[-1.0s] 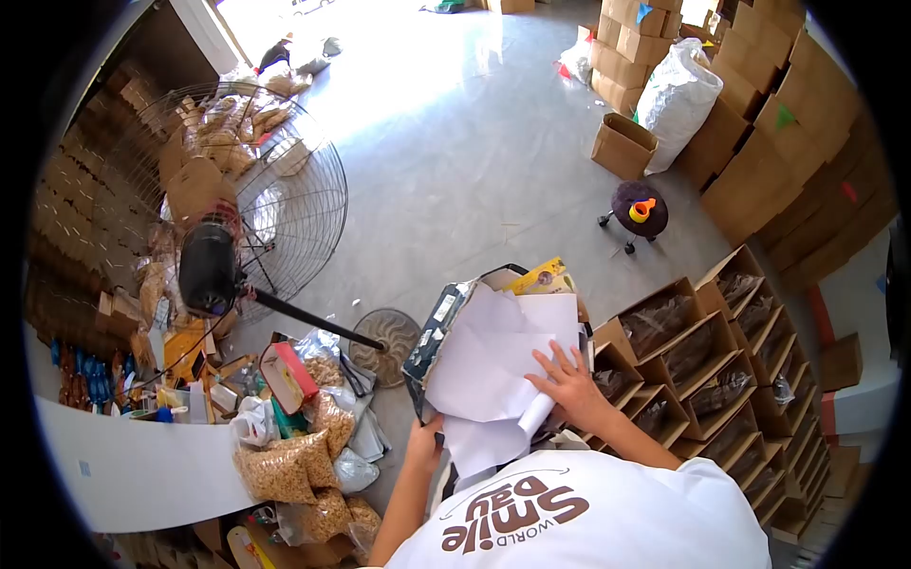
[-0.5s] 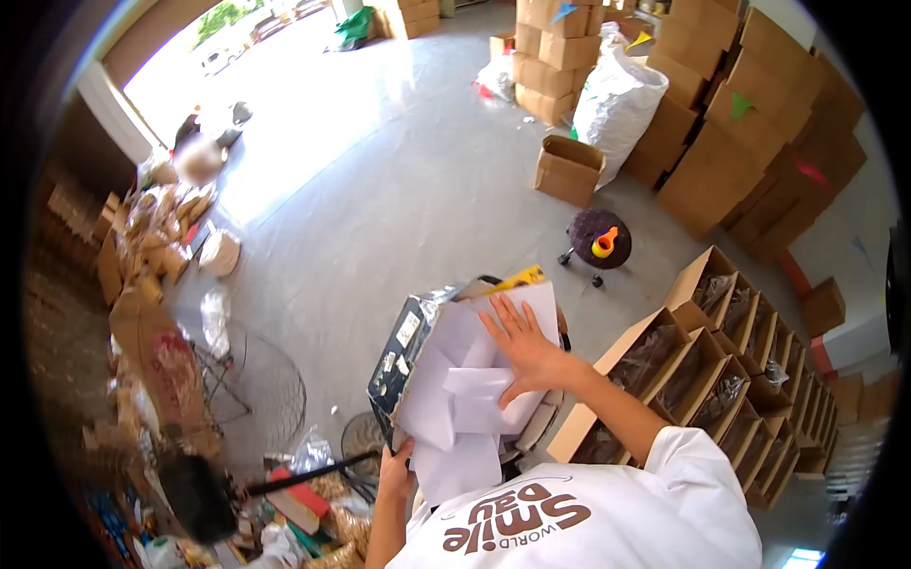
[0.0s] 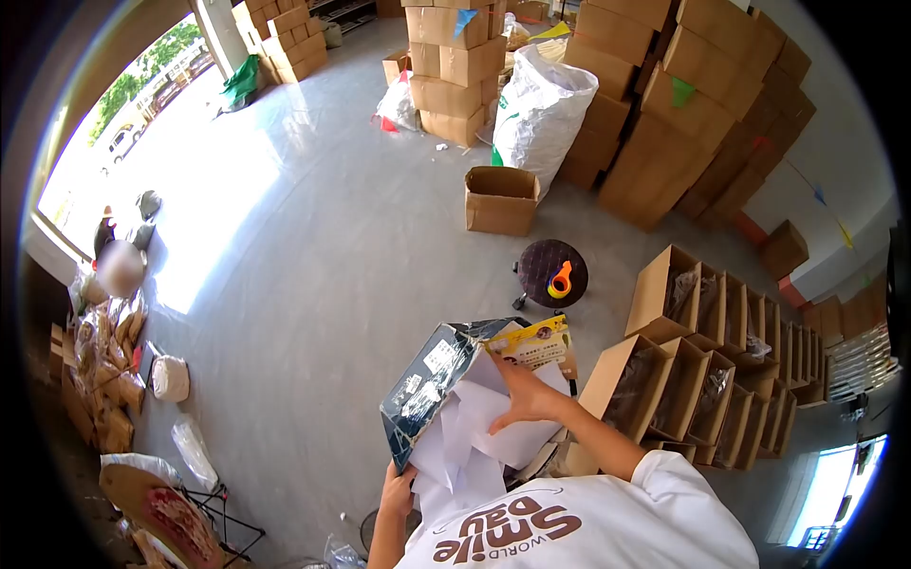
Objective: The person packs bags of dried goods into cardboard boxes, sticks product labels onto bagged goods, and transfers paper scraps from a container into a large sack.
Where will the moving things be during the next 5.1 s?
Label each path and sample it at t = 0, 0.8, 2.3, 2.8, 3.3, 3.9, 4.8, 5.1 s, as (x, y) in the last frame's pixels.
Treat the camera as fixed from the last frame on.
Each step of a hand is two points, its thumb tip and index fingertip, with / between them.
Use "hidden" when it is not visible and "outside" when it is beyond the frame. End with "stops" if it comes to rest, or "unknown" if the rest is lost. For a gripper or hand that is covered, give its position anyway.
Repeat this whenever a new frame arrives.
dark-sided open cardboard container: (473, 398) (462, 174) (508, 77) (501, 71) (488, 79) (477, 77) (491, 76) (494, 78)
large bunch of white paper scraps: (473, 427) (460, 192) (515, 62) (551, 59) (555, 91) (557, 101) (554, 71) (554, 71)
left hand: (418, 465)/(415, 449) (418, 211)/(418, 196) (465, 78)/(463, 80) (466, 68)/(464, 75) (454, 74)/(451, 82) (448, 75)/(445, 84) (460, 76)/(456, 82) (462, 76)/(459, 83)
right hand: (494, 430)/(496, 352) (471, 193)/(464, 170) (505, 72)/(495, 58) (572, 69)/(571, 60) (563, 101)/(556, 93) (550, 110)/(550, 106) (492, 93)/(508, 84) (488, 98)/(500, 85)

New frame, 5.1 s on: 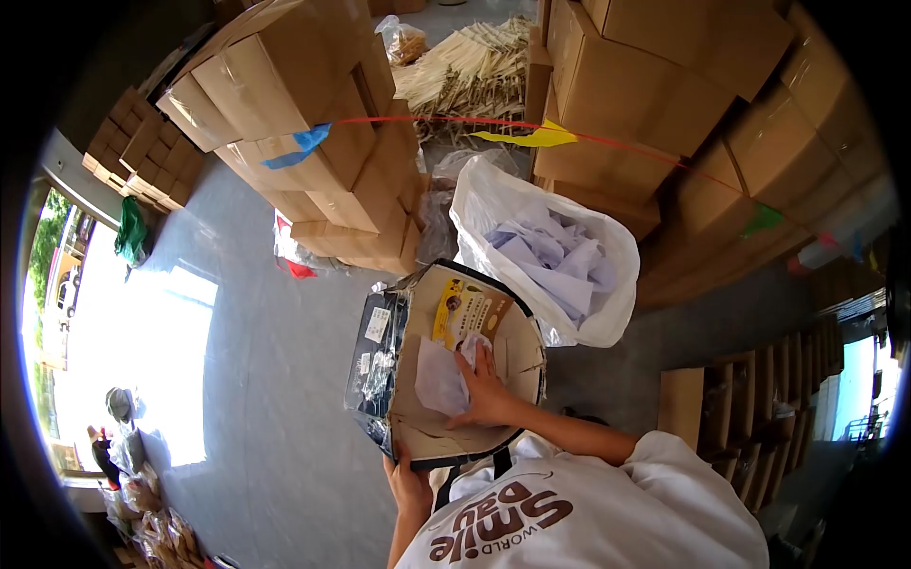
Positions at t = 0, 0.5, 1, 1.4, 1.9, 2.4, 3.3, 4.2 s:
dark-sided open cardboard container: (448, 366) (445, 365) (426, 385) (405, 410) (433, 402) (485, 443) outside outside
small bunch of white paper scraps: (450, 373) (499, 368) (555, 262) (549, 257) (559, 261) (559, 261) hidden hidden
left hand: (399, 442)/(396, 430) (400, 440)/(395, 428) (387, 455)/(385, 448) (378, 483)/(379, 475) (401, 482)/(387, 471) (430, 432)/(431, 421) outside/(525, 565) outside
right hand: (456, 417)/(461, 356) (510, 377)/(505, 360) (575, 284)/(573, 258) (550, 292)/(543, 272) (534, 339)/(539, 298) (558, 479)/(554, 463) outside outside

